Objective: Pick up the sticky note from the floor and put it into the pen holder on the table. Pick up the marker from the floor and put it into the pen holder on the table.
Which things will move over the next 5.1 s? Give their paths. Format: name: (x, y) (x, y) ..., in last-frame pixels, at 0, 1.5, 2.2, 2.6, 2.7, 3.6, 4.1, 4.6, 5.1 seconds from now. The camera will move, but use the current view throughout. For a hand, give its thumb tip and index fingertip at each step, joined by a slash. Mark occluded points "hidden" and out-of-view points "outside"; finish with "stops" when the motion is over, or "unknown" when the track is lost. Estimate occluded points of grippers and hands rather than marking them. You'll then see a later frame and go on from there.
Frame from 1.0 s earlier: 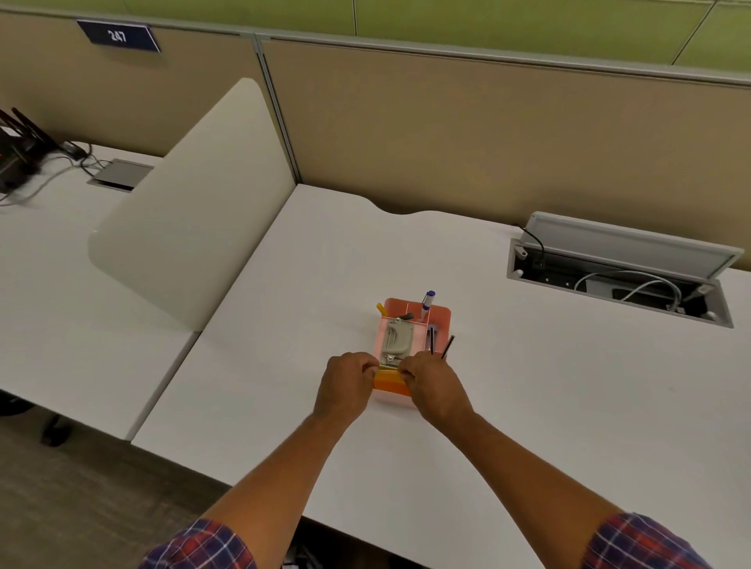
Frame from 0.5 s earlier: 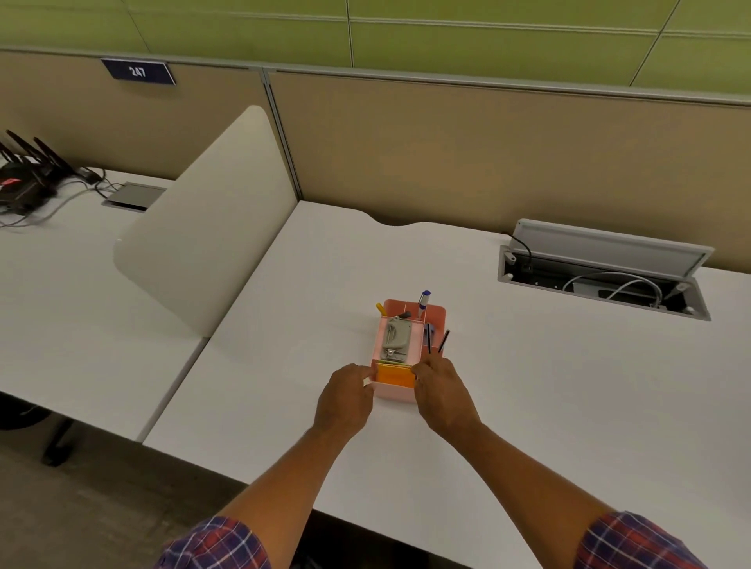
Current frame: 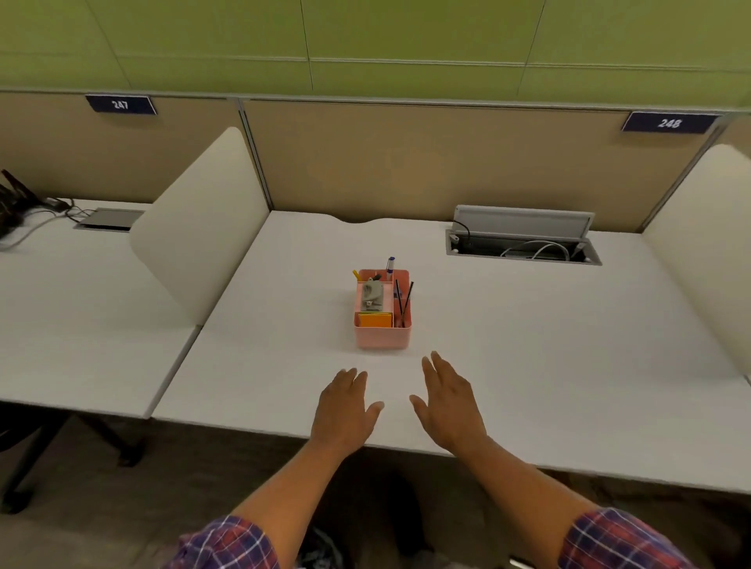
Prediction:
white marker with blue cap: hidden outside outside outside outside outside outside (462, 508) (399, 428)
white marker with blue cap and green band: hidden outside outside outside outside outside outside (468, 503) (407, 431)
left hand: (385, 401)/(365, 369) outside outside outside outside outside outside (461, 487)/(460, 482) (404, 420)/(405, 413)
right hand: (413, 397)/(427, 361) outside (524, 567)/(533, 565) outside outside outside outside (456, 489)/(446, 463) (396, 402)/(391, 389)

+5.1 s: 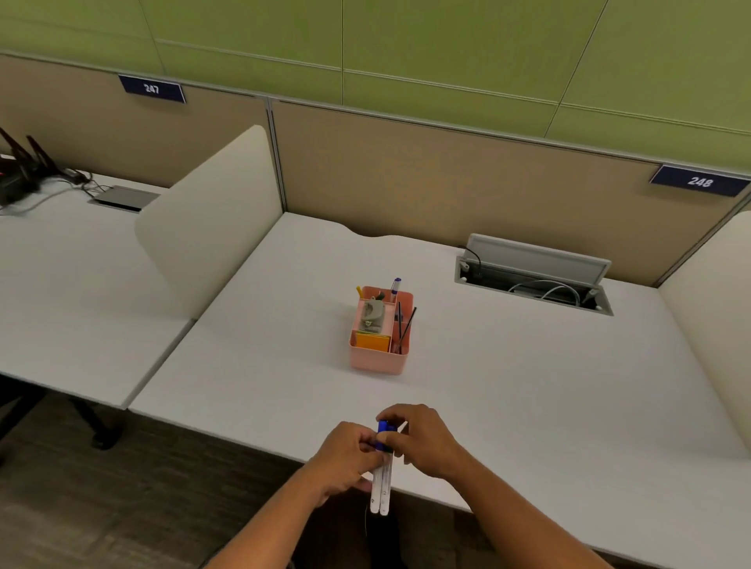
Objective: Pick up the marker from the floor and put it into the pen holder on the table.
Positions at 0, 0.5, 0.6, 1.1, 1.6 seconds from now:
white marker with blue cap: (379, 467) (378, 299) (385, 264) (391, 267) (391, 282)
white marker with blue cap and green band: (387, 468) (383, 310) (390, 275) (396, 277) (394, 291)
left hand: (386, 458)/(389, 449) (371, 302)/(371, 294) (364, 280)/(361, 275) (344, 297)/(337, 291) (345, 307)/(336, 299)
right hand: (380, 437)/(378, 421) (391, 278)/(389, 271) (399, 249)/(397, 241) (398, 259)/(396, 253) (396, 282)/(392, 275)

